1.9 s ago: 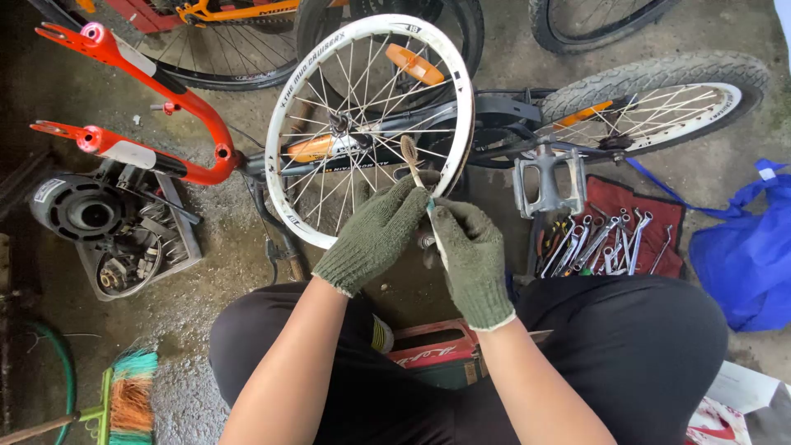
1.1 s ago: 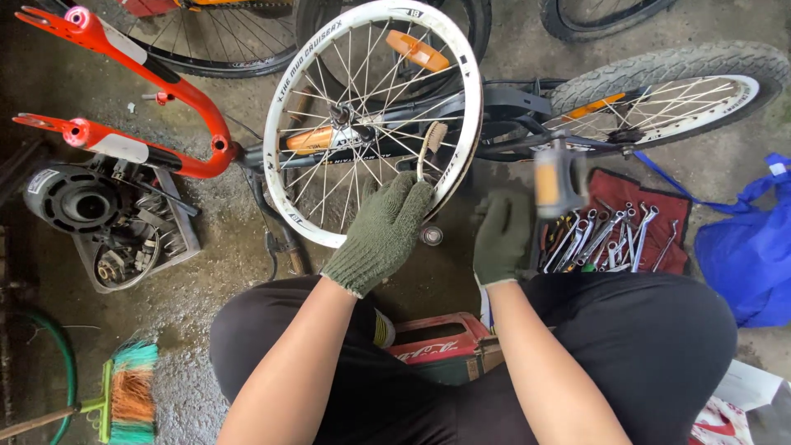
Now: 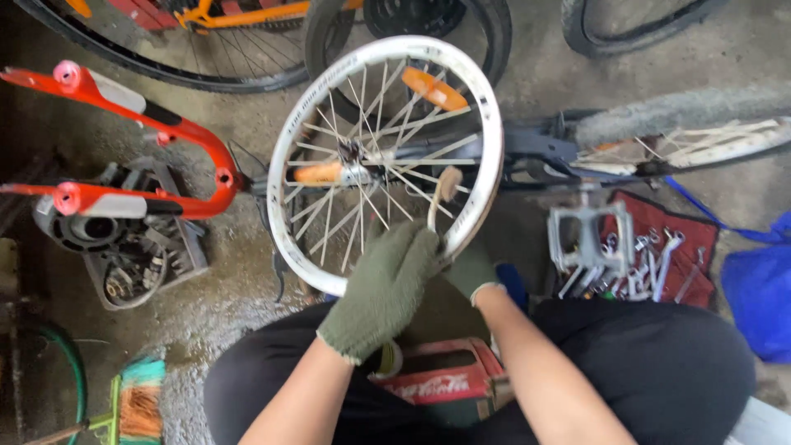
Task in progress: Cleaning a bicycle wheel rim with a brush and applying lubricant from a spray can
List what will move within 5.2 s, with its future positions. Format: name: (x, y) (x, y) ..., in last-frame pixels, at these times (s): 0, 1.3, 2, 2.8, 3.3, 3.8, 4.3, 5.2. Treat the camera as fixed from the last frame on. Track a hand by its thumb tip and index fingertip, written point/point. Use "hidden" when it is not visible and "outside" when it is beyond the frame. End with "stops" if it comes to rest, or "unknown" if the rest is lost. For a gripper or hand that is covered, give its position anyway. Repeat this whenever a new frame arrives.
lubricant spray can with red straw: hidden (536, 306) (527, 300) (526, 294) (529, 289) (535, 293) (532, 289) (527, 285)
left hand: (442, 256)/(432, 223) (444, 260)/(433, 215) (435, 226)/(440, 227) stops
right hand: (447, 256)/(449, 238) (496, 286)/(540, 246) (487, 281)/(518, 244) (484, 276)/(528, 240) (485, 272)/(528, 238) (487, 273)/(533, 244) (486, 269)/(531, 240) (471, 257)/(523, 233)

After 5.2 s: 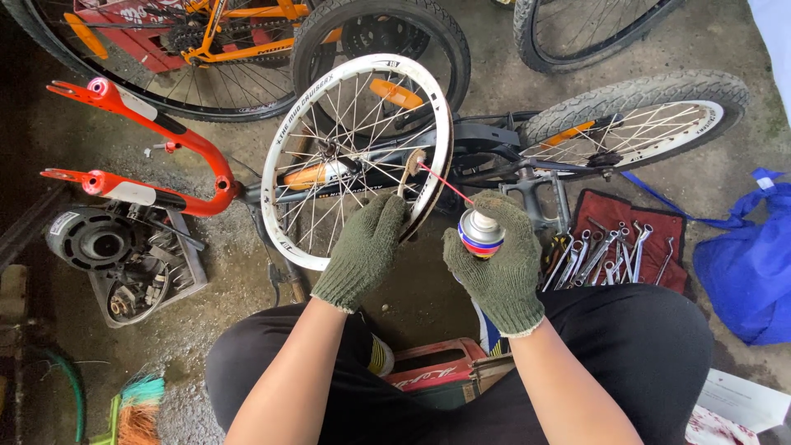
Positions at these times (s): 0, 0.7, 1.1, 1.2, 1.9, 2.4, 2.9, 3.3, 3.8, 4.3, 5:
old toothbrush: (403, 184) (401, 185) (403, 185) (403, 185) (403, 185) (401, 182) (405, 188) (405, 189) (409, 192) (417, 190) (431, 192)
lubricant spray can with red straw: (480, 235) (478, 240) (482, 232) (483, 232) (488, 277) (443, 255) (446, 265) (443, 275) (445, 268) hidden hidden
left hand: (402, 198)/(410, 205) (404, 198)/(412, 208) (403, 200)/(410, 208) (400, 200)/(409, 208) (405, 216)/(412, 210) (407, 195)/(404, 192) (407, 197)/(408, 204) (406, 196)/(409, 211) (415, 200)/(412, 200) (427, 207)/(423, 199) (429, 210)/(437, 199)
right hand: (438, 226)/(478, 197) (437, 228)/(478, 200) (443, 219)/(482, 195) (451, 231)/(485, 197) (463, 265)/(488, 247) (421, 264)/(448, 230) (441, 270)/(446, 263) (444, 277)/(450, 267) (448, 278)/(450, 264) (427, 245)/(439, 241) (407, 252)/(422, 224)

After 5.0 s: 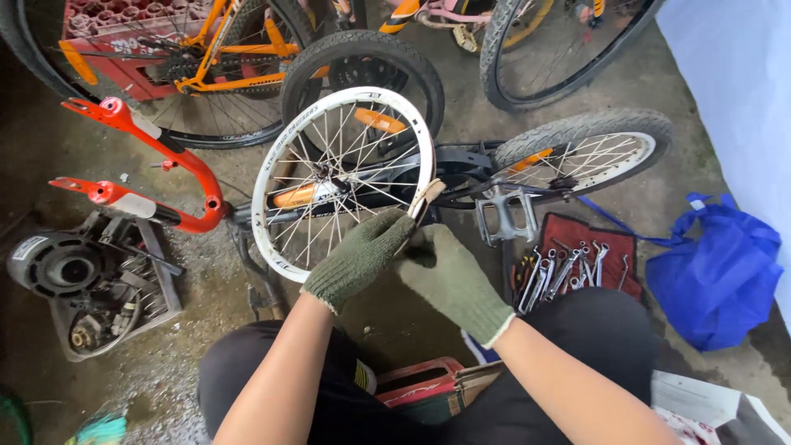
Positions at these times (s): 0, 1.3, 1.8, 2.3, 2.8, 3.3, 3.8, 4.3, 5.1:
old toothbrush: (414, 213) (453, 194) (437, 208) (426, 221) (426, 214) (428, 176) (426, 165) (428, 181) (433, 171)
left hand: (414, 228)/(419, 219) (409, 229)/(407, 201) (407, 234)/(407, 204) (401, 232)/(405, 203) (401, 229)/(405, 201) (401, 230)/(405, 202) (402, 227)/(406, 200) (401, 225)/(406, 198) (406, 230)/(410, 204)
right hand: (394, 267)/(406, 243) (449, 215)/(451, 188) (438, 243)/(440, 205) (424, 255)/(434, 216) (429, 242)/(426, 207) (431, 209)/(441, 174) (430, 186)/(430, 179) (428, 207)/(428, 176) (436, 186)/(435, 159)

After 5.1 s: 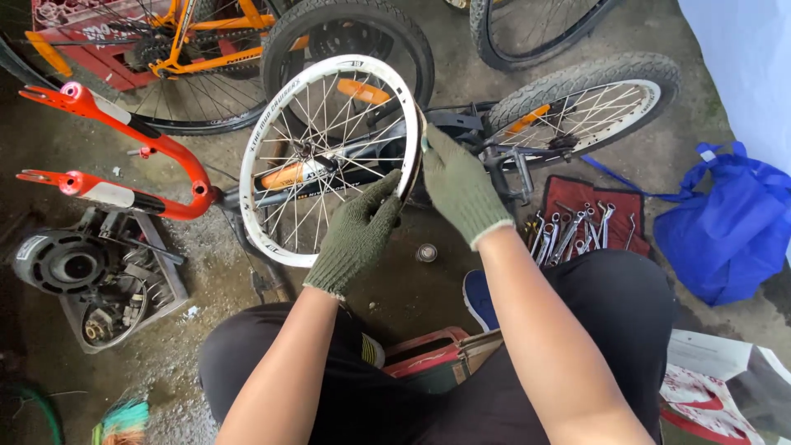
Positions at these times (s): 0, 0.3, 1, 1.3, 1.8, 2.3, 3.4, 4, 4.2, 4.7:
white bicycle wheel: (330, 161) (328, 159) (335, 158) (335, 164) (337, 170) (340, 156) (350, 175) (360, 178) (357, 173) (331, 174)
old toothbrush: (424, 140) (424, 202) (426, 181) (424, 178) (427, 180) (434, 196) (448, 182) (449, 166) (449, 176) (426, 207)
left hand: (399, 204)/(401, 177) (398, 201)/(399, 180) (396, 193)/(391, 173) (341, 156)/(280, 133) (336, 184)/(305, 147) (337, 193)/(299, 144) (338, 210)/(309, 158) (348, 213)/(319, 167) (352, 207)/(316, 168) (329, 215)/(292, 172)
right hand: (428, 155)/(426, 126) (429, 227)/(426, 192) (425, 205)/(423, 175) (425, 202)/(426, 170) (427, 206)/(424, 173) (439, 230)/(439, 181) (467, 219)/(452, 166) (475, 230)/(465, 175) (473, 242)/(462, 190) (444, 245)/(431, 183)

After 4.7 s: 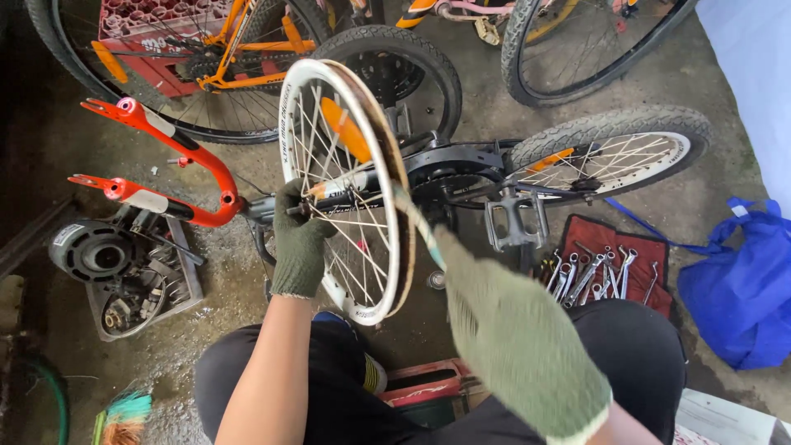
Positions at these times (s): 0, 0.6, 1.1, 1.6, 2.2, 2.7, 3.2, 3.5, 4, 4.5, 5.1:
white bicycle wheel: (347, 192) (360, 195) (344, 185) (362, 185) (358, 193) (371, 187) stops
old toothbrush: (430, 242) (410, 177) (390, 205) (441, 218) (454, 196) (467, 204) (466, 196) (454, 233) (455, 237) (462, 201) (454, 240)
left hand: (340, 231)/(311, 186) (350, 222)/(329, 181) (341, 216)/(317, 179) (350, 222)/(331, 174) (354, 206)/(342, 168) (376, 189)/(346, 146) (375, 187)/(355, 150) (369, 185)/(351, 155) stops
right hand: (443, 281)/(438, 220) (433, 220)/(435, 164) (447, 225)/(449, 180) (453, 225)/(450, 178) (456, 214)/(458, 181) (469, 219)/(469, 183) (469, 229)/(465, 189) (451, 268)/(452, 250) (444, 262)/(454, 268) (462, 236)/(452, 192) (450, 264)/(456, 220)

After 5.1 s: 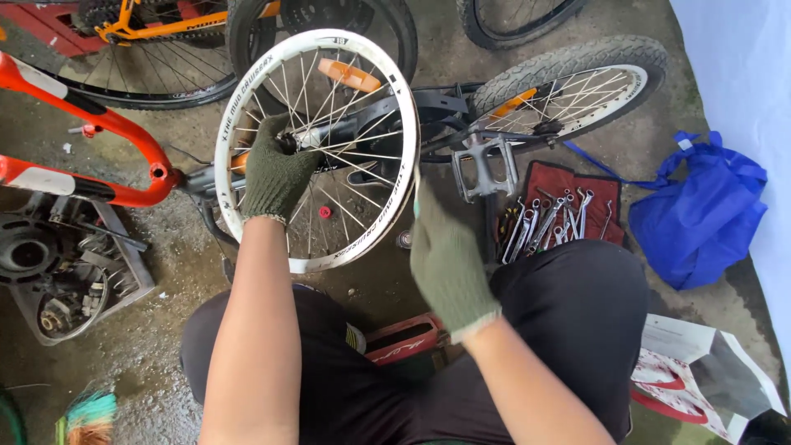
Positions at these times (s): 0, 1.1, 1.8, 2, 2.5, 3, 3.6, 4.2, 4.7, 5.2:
old toothbrush: (417, 198) (408, 153) (411, 177) (410, 193) (404, 168) (402, 123) (401, 117) (413, 149) (426, 194) (417, 168)
left hand: (320, 149)/(293, 121) (317, 158)/(285, 135) (313, 159)/(284, 140) (314, 158)/(280, 137) (323, 155)/(284, 132) (315, 156)/(278, 137) (312, 155)/(287, 139) (322, 152)/(284, 136) (322, 156)/(292, 141) (315, 159)/(291, 142)
right hand: (415, 224)/(416, 176) (409, 184)/(408, 158) (410, 205)/(413, 169) (416, 230)/(412, 204) (410, 205)/(402, 164) (400, 154)/(398, 118) (399, 145)/(393, 116) (422, 172)/(414, 132) (434, 219)/(439, 189) (420, 196)/(413, 171)

